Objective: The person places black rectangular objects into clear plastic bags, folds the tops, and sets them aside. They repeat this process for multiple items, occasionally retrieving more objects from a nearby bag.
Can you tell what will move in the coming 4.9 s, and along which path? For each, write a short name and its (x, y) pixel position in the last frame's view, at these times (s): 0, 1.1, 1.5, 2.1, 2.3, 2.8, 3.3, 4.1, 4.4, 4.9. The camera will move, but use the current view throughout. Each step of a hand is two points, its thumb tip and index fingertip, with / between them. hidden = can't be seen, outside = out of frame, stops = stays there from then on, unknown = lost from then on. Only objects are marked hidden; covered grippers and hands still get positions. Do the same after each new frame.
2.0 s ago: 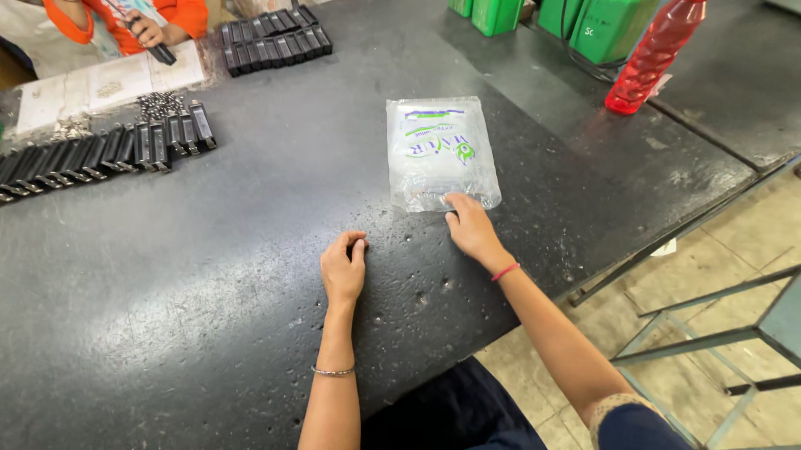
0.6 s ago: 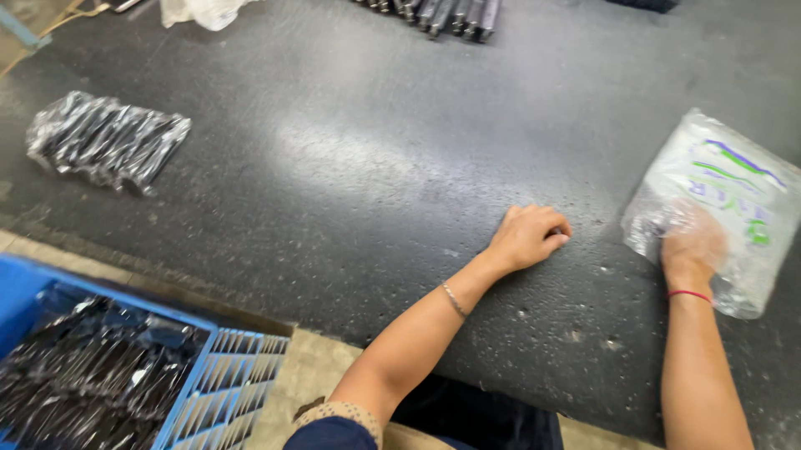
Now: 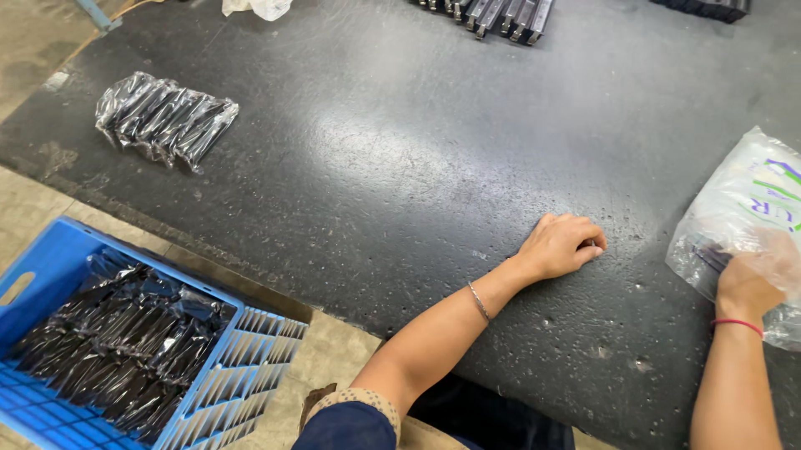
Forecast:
printed Mayur plastic packet: (751, 235) (772, 236) (776, 236) (783, 230) (780, 229) (780, 233) (790, 230) (782, 229) (789, 223) (764, 227)
small clear plastic bag: hidden hidden hidden hidden hidden hidden (707, 271) (624, 305) (678, 336) (657, 303)
left hand: (598, 253)/(598, 249) (593, 251)/(594, 249) (625, 283)/(634, 277) (704, 312)/(727, 261) (703, 312)/(727, 260) (709, 310)/(721, 262) (708, 302)/(714, 255) (737, 272)/(743, 209) (683, 275)/(694, 250) (561, 198)/(567, 192)
right hand: (755, 245)/(750, 234) (761, 266)/(752, 251) (758, 264)/(753, 251) (735, 270)/(752, 275) (731, 268)/(750, 279) (721, 267)/(737, 271) (719, 281)/(710, 279) (708, 324)/(701, 330) (756, 282)/(748, 287) (699, 252)/(697, 254)

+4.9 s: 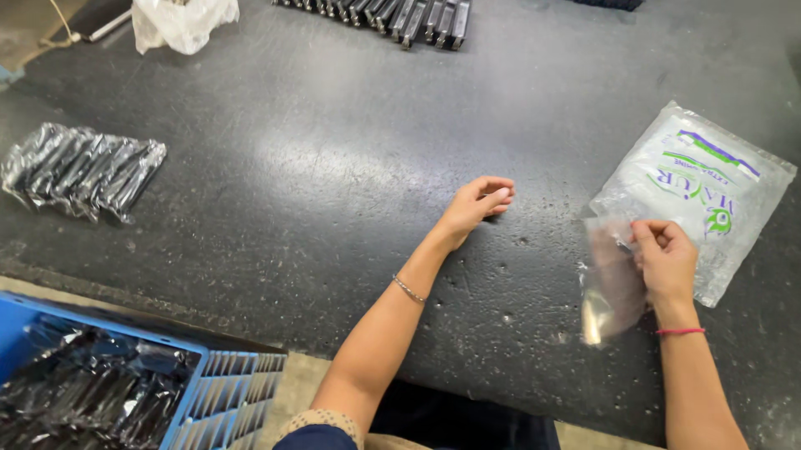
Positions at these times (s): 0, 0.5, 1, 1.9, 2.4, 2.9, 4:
small clear plastic bag: (611, 278) (521, 210) (481, 215) (485, 252) (468, 251) (480, 266) (467, 259)
left hand: (507, 193)/(512, 185) (510, 199)/(501, 180) (477, 183)/(476, 179) (484, 189)/(483, 189) stops
right hand: (638, 224)/(637, 226) (574, 165)/(573, 168) (571, 185)/(583, 176) (523, 210)/(522, 206) (512, 210)/(511, 220) (521, 200)/(514, 211) (511, 209)/(511, 215)

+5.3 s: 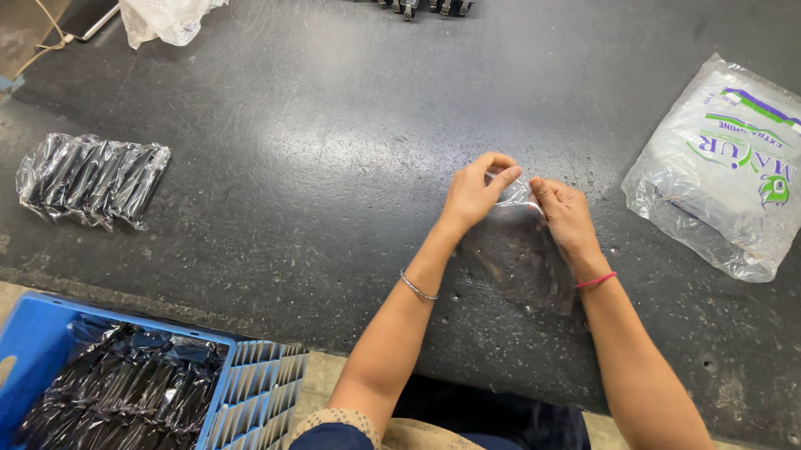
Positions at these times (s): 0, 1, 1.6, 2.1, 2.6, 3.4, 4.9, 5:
small clear plastic bag: (517, 246) (513, 262) (513, 262) (526, 264) (518, 239) (493, 246) (570, 162) (575, 173)
left hand: (517, 171)/(512, 170) (509, 207)/(510, 195) (510, 206)/(511, 192) (514, 217)/(510, 210) (492, 163)/(486, 179) (493, 160)/(494, 181) (537, 238)/(519, 253) (546, 242)/(531, 257)
right hand: (536, 179)/(537, 209) (522, 196)/(529, 197) (522, 197)/(527, 189) (523, 195)/(522, 185) (537, 197)/(534, 198) (558, 198)/(541, 207) (523, 166)/(589, 123) (527, 172)/(600, 123)

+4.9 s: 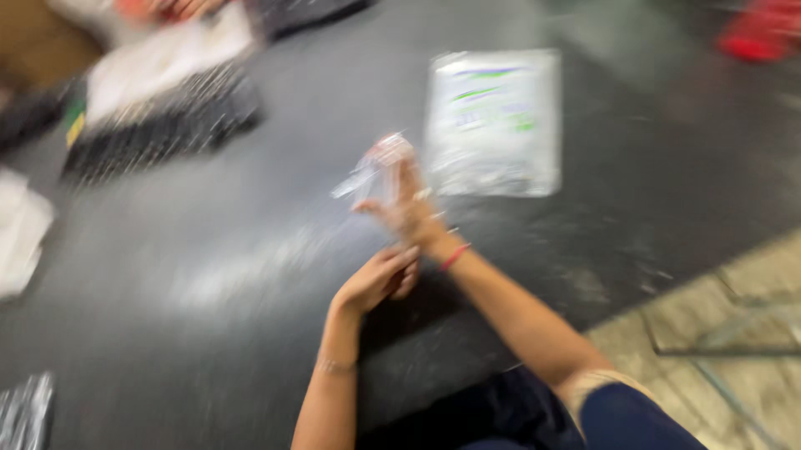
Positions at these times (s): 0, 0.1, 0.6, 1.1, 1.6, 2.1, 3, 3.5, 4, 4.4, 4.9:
small clear plastic bag: (388, 185) (397, 191) (396, 212) (377, 224) (403, 224) (362, 217) (361, 220) (361, 218) (357, 223) (355, 229) (342, 239)
left hand: (409, 252)/(406, 272) (416, 251)/(416, 269) (319, 210)/(338, 216) (331, 207)/(346, 212) (352, 217)/(348, 218) (323, 229)/(318, 234) (319, 225)/(317, 245) (312, 224)/(313, 245) (308, 235)/(306, 247) (316, 234)/(311, 229) (303, 240)/(301, 236)
right hand: (356, 209)/(375, 154) (362, 211)/(382, 149) (362, 238)/(373, 220) (361, 253)/(349, 212) (374, 238)/(359, 227) (368, 248)/(358, 218) (368, 249)/(360, 221) (371, 250)/(361, 221) (369, 251)/(360, 223) (372, 256)/(359, 230) (366, 269)/(349, 223)

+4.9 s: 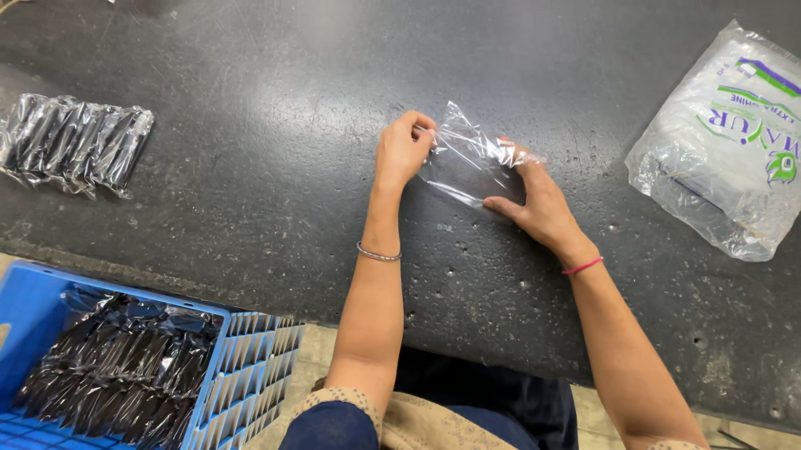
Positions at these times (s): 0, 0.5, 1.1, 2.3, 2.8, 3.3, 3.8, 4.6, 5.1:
small clear plastic bag: (474, 156) (468, 156) (461, 153) (391, 134) (399, 135) stops
left hand: (432, 130)/(431, 125) (427, 122)/(423, 124) (411, 123)/(403, 129) (433, 136)/(443, 109) (445, 146)/(455, 117) (445, 146)/(456, 119) (445, 144)/(456, 120) (444, 144)/(457, 119) (444, 138)/(453, 114)
right hand: (485, 202)/(500, 147) (483, 203)/(499, 145) (489, 202)/(495, 157) (498, 183)/(499, 160) (503, 183)/(499, 170) stops

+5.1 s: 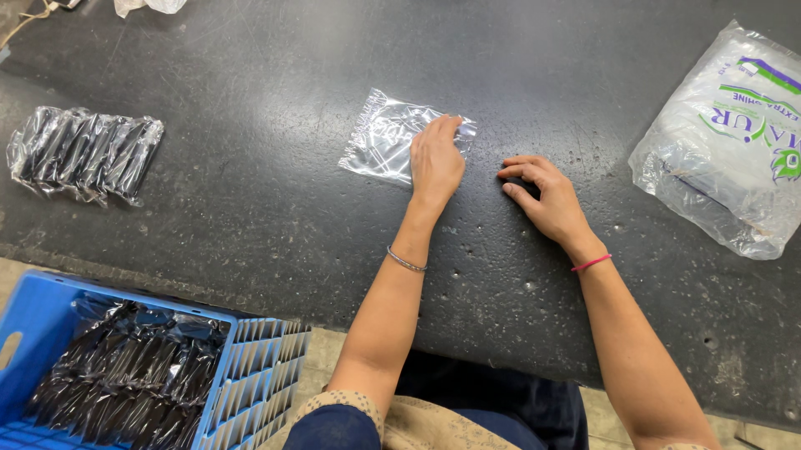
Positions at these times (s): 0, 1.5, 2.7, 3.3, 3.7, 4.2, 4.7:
small clear plastic bag: (403, 141) (401, 138) (403, 136) (398, 130) (406, 126) (418, 115) (420, 120)
left hand: (447, 143)/(456, 119) (451, 144)/(458, 130) (446, 140)/(453, 117) (446, 142)/(450, 113) (455, 142)/(461, 116) (469, 134)/(474, 114) (472, 136)/(479, 116)
right hand: (506, 187)/(501, 175) (506, 187)/(502, 175) (506, 187)/(503, 175) (507, 187)/(504, 174) (524, 168)/(519, 155) (559, 97)/outside (552, 93)/(576, 19)

